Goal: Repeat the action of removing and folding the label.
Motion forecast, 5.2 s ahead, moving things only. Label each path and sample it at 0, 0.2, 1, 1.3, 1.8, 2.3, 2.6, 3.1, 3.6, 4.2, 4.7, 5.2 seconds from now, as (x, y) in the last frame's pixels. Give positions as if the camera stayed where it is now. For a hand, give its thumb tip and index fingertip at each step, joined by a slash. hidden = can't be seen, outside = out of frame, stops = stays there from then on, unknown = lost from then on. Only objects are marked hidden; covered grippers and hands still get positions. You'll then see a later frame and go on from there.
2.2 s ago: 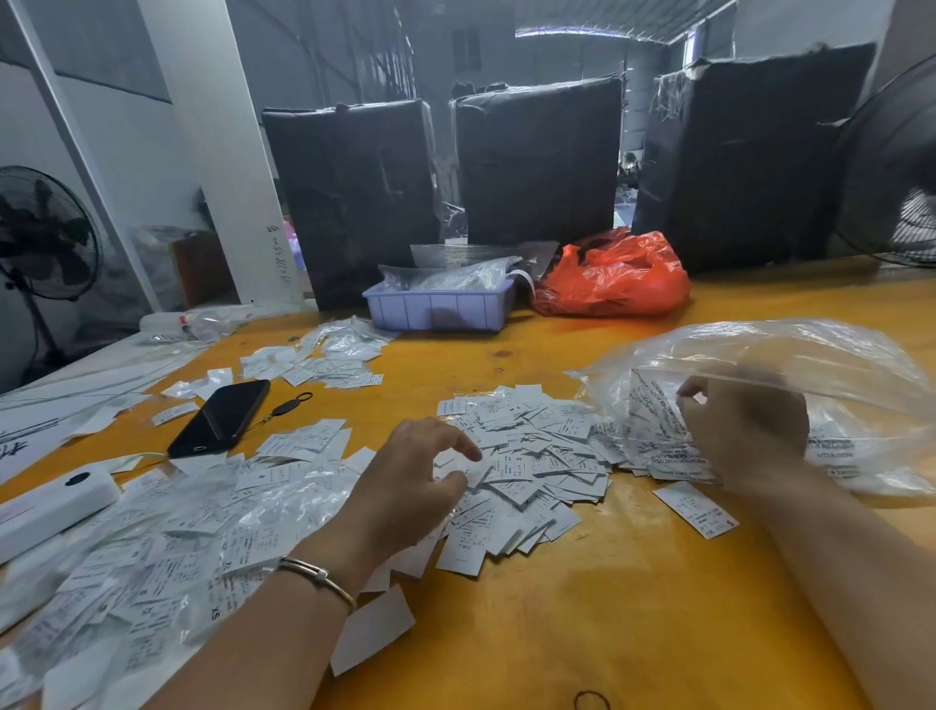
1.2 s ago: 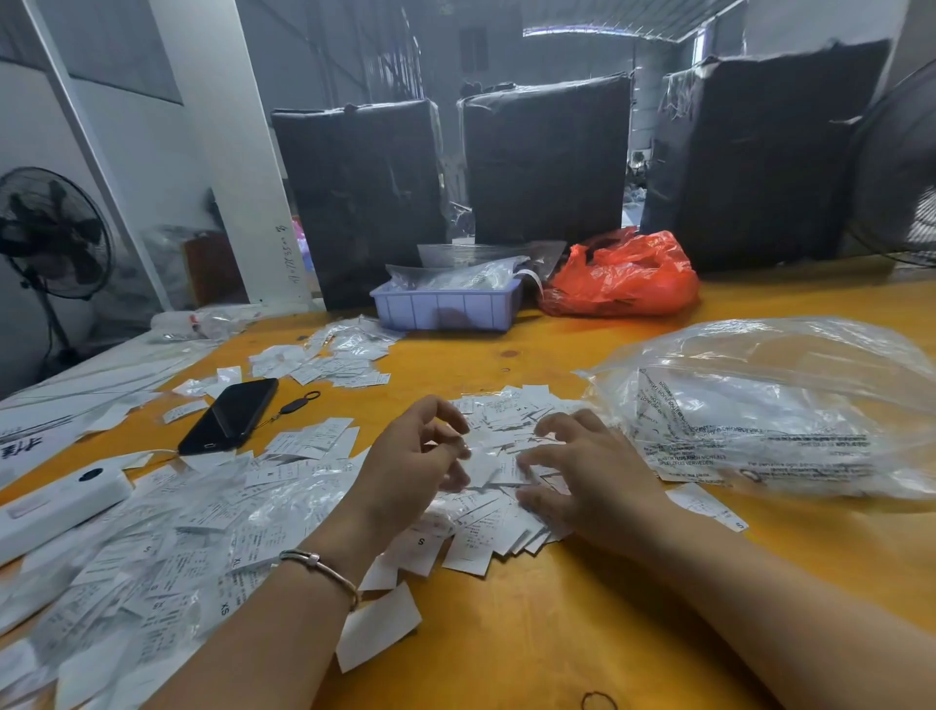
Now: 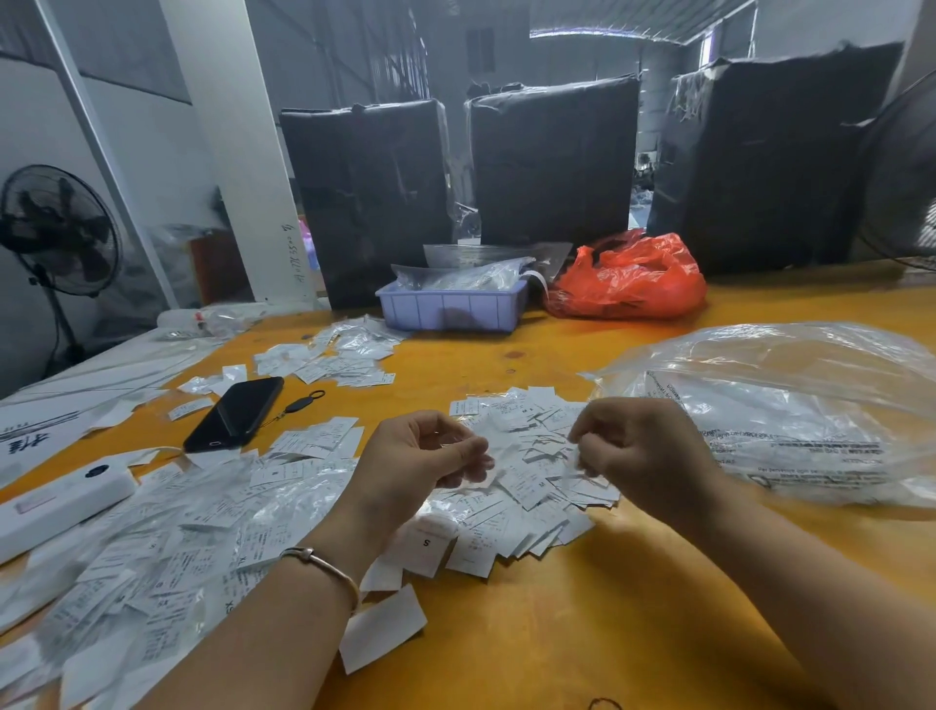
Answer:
white printed label: (581, 458) (575, 461) (575, 498) (566, 484) (574, 435) (568, 407) (563, 421) (562, 438) (538, 451) (524, 479) (512, 495) (478, 484)
small clear plastic pouch: (487, 451) (498, 440) (523, 477) (531, 493) (535, 477) (527, 470) (530, 469) (527, 471) (524, 475) (521, 485) (512, 495) (478, 484)
left hand: (486, 443)/(477, 445) (497, 444)/(490, 442) (525, 500)/(529, 471) (516, 492)/(518, 490) (522, 477)/(525, 485) (522, 469)/(511, 472) (523, 466)/(516, 469) (521, 467)/(515, 469) (523, 463)/(522, 471) (527, 469)/(521, 483) (519, 456)/(515, 455) (485, 449)/(503, 451)
right hand: (585, 433)/(572, 444) (566, 424)/(577, 434) (521, 481)/(540, 486) (527, 469)/(525, 462) (576, 425)/(549, 404) (568, 410)/(571, 344) (563, 418)/(553, 357) (559, 433)/(538, 380) (560, 433)/(544, 399) (545, 447)/(531, 434) (547, 473)/(528, 438) (556, 450)/(544, 432)

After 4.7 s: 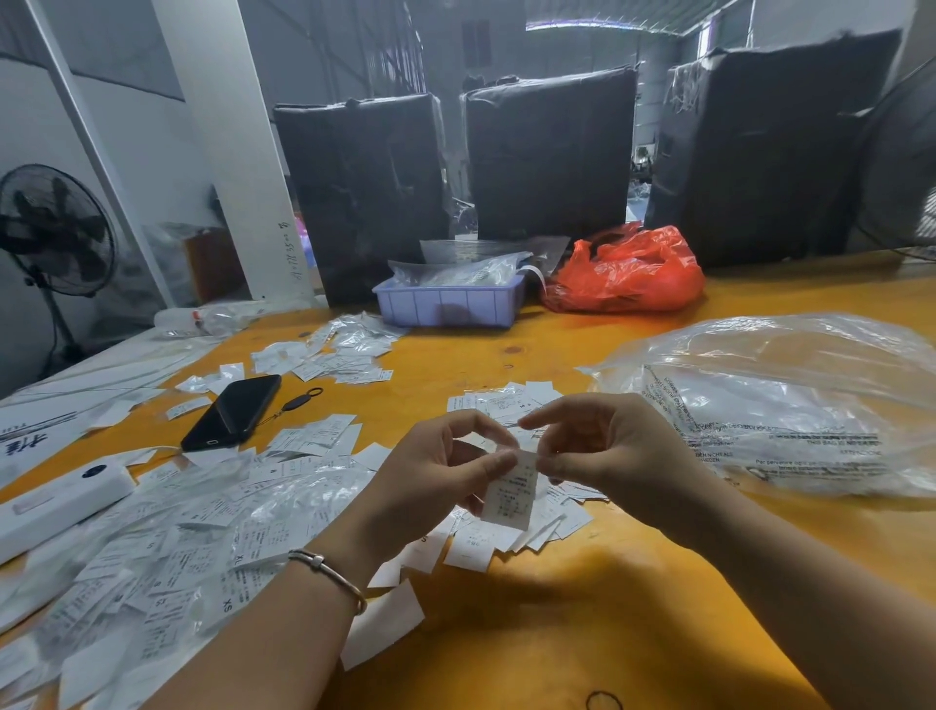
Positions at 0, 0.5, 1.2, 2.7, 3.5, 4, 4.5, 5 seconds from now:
white printed label: (509, 490) (475, 480) hidden hidden hidden hidden hidden hidden
small clear plastic pouch: (509, 490) (475, 480) hidden hidden hidden hidden hidden hidden
white printed label: hidden hidden hidden hidden (552, 430) (584, 397) (577, 410) (572, 428)
small clear plastic pouch: hidden hidden hidden (477, 461) (487, 429) (504, 443) (507, 440) (510, 449)
left hand: (515, 451)/(511, 450) (482, 445)/(500, 446) (407, 443)/(427, 445) (471, 460)/(483, 450) (498, 446)/(488, 451) (511, 454)/(504, 452) (514, 455)/(510, 452) (515, 464)/(510, 459)
right hand: (544, 468)/(524, 433) (553, 445)/(541, 427) (718, 417)/(712, 418) (500, 495)/(524, 460) (567, 446)/(578, 438) (560, 397)/(560, 389) (558, 419)/(550, 403) (563, 438)/(545, 429)

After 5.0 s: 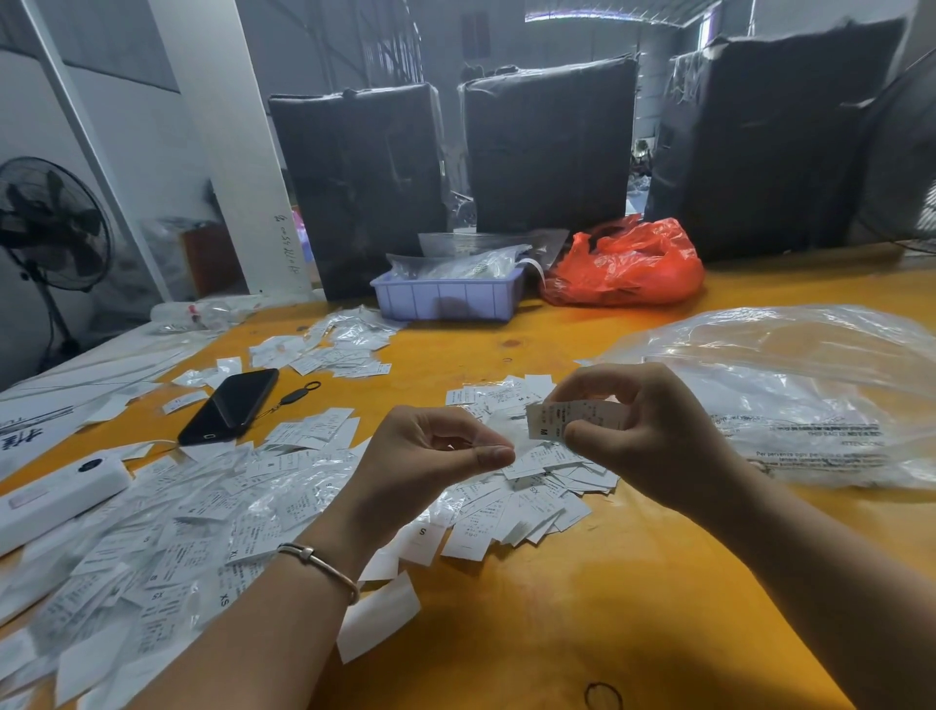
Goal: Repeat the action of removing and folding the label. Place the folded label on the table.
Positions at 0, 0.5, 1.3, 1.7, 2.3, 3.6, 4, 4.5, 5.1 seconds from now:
white printed label: (572, 420) (558, 454) (578, 388) (538, 452) (562, 372) (551, 450) (527, 441) (510, 469) (487, 482)
small clear plastic pouch: (509, 442) (518, 475) (506, 435) (516, 447) (517, 451) (526, 474) (520, 457) (510, 469) (487, 482)
left hand: (514, 457)/(509, 452) (529, 480)/(524, 477) (502, 434)/(507, 437) (521, 452)/(528, 456) (516, 459)/(514, 448) (524, 470)/(527, 467) (519, 458)/(523, 454) (518, 456)/(519, 457) (519, 448)/(519, 415)
right hand: (563, 430)/(544, 421) (546, 463)/(532, 459) (581, 383)/(560, 343) (528, 430)/(528, 434) (561, 383)/(573, 309) (558, 444)/(545, 439) (551, 412)/(544, 401) (542, 437)/(529, 429) (529, 455)/(521, 433)

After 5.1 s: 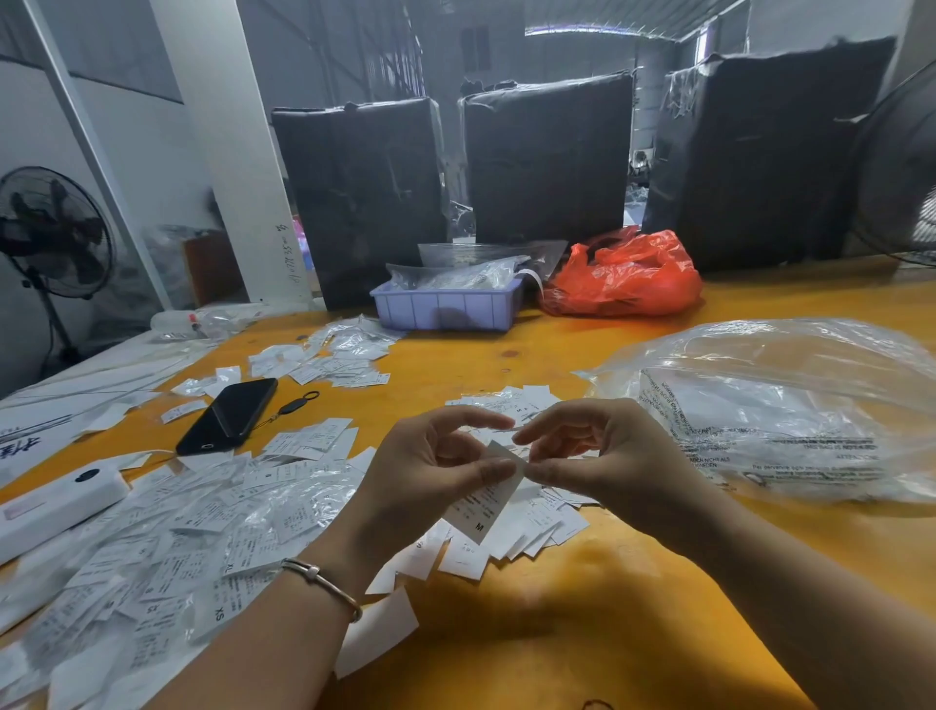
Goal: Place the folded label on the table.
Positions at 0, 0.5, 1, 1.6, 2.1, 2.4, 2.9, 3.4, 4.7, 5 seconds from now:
white printed label: (484, 495) (459, 503) hidden hidden hidden hidden hidden hidden hidden hidden
small clear plastic pouch: (484, 495) (459, 503) hidden hidden hidden hidden hidden hidden hidden hidden
white printed label: hidden hidden hidden hidden hidden hidden hidden (541, 463) (546, 431) (527, 442)
small clear plastic pouch: hidden hidden hidden hidden (588, 393) (507, 472) (478, 467) (493, 458) (486, 445) (501, 452)
left hand: (516, 461)/(517, 427) (481, 448)/(484, 455) (349, 465)/(382, 480) (432, 448)/(463, 468) (482, 446)/(487, 417) (510, 479)/(511, 428) (486, 442)/(467, 461) (494, 477)/(483, 481) (494, 452)/(483, 458) (514, 467)/(506, 476)
right hand: (525, 468)/(518, 445) (576, 424)/(576, 421) (673, 426)/(700, 404) (710, 419)/(702, 422) (590, 406)/(583, 419) (517, 471)/(511, 495) (517, 481)/(511, 470) (572, 443)/(562, 447) (572, 425)/(563, 415) (528, 449)/(525, 429)

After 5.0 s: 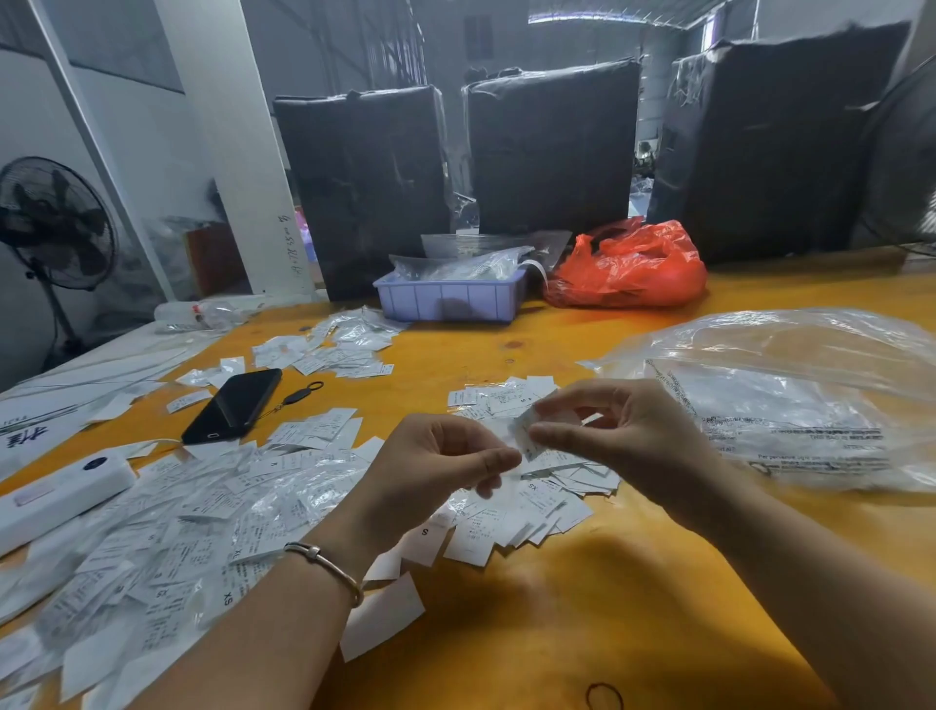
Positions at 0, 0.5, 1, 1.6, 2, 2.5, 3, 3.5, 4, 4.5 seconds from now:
white printed label: (532, 430) (538, 473) (568, 411) (565, 378) (551, 388) (559, 422) (537, 434) (509, 478) (449, 461) hidden
small clear plastic pouch: (506, 441) (519, 467) (526, 471) (523, 442) (534, 451) (527, 451) (524, 454) (509, 478) (449, 461) hidden
left hand: (519, 456)/(511, 465) (523, 462)/(511, 462) (528, 466)/(518, 465) (525, 460)/(514, 457) (537, 467)/(522, 464) (527, 460)/(522, 463) (522, 453)/(519, 466) (528, 459)/(523, 463) (459, 429)/(473, 439) (378, 466)/(392, 479)
right hand: (534, 437)/(530, 418) (528, 444)/(531, 452) (563, 404)/(546, 377) (564, 382)/(569, 324) (560, 393)/(559, 358) (567, 411)/(550, 397) (556, 411)/(546, 392) (532, 443)/(524, 440) (663, 411)/(646, 412) (724, 416)/(722, 412)

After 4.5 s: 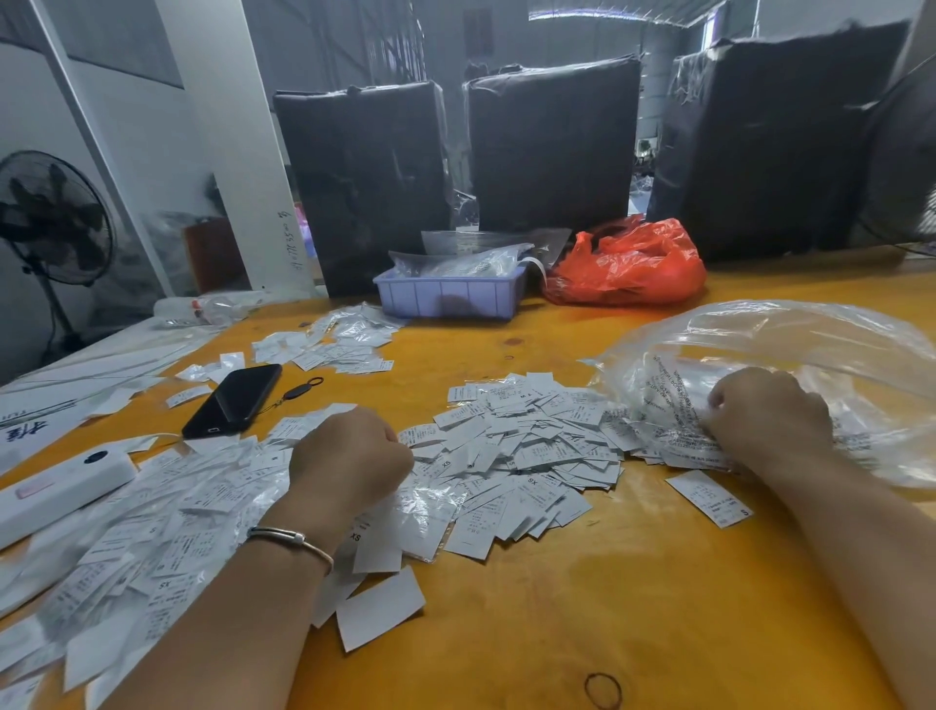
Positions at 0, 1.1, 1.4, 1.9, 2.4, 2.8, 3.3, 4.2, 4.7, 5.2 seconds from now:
white printed label: hidden hidden hidden hidden hidden (553, 421) (510, 408) (581, 364) (572, 378) (572, 384)
small clear plastic pouch: hidden hidden (607, 420) (527, 447) (481, 437) (487, 444) (504, 443) (511, 423) (516, 429) (518, 432)
left hand: (379, 460)/(393, 474) (442, 434)/(456, 441) (489, 432)/(497, 422) (502, 453)/(502, 455) (469, 431)/(456, 416) (479, 445)/(483, 431) (513, 450)/(485, 437) (511, 436)/(506, 430) (512, 439)/(511, 435) (514, 443)/(512, 438)
right hand: (722, 412)/(720, 409) (701, 383)/(702, 401) (593, 394)/(585, 392) (549, 432)/(547, 418) (534, 437)/(532, 443) (571, 421)/(554, 417) (517, 445)/(522, 435) (596, 368)/(587, 360) (588, 366)/(576, 368) (588, 374)/(575, 375)

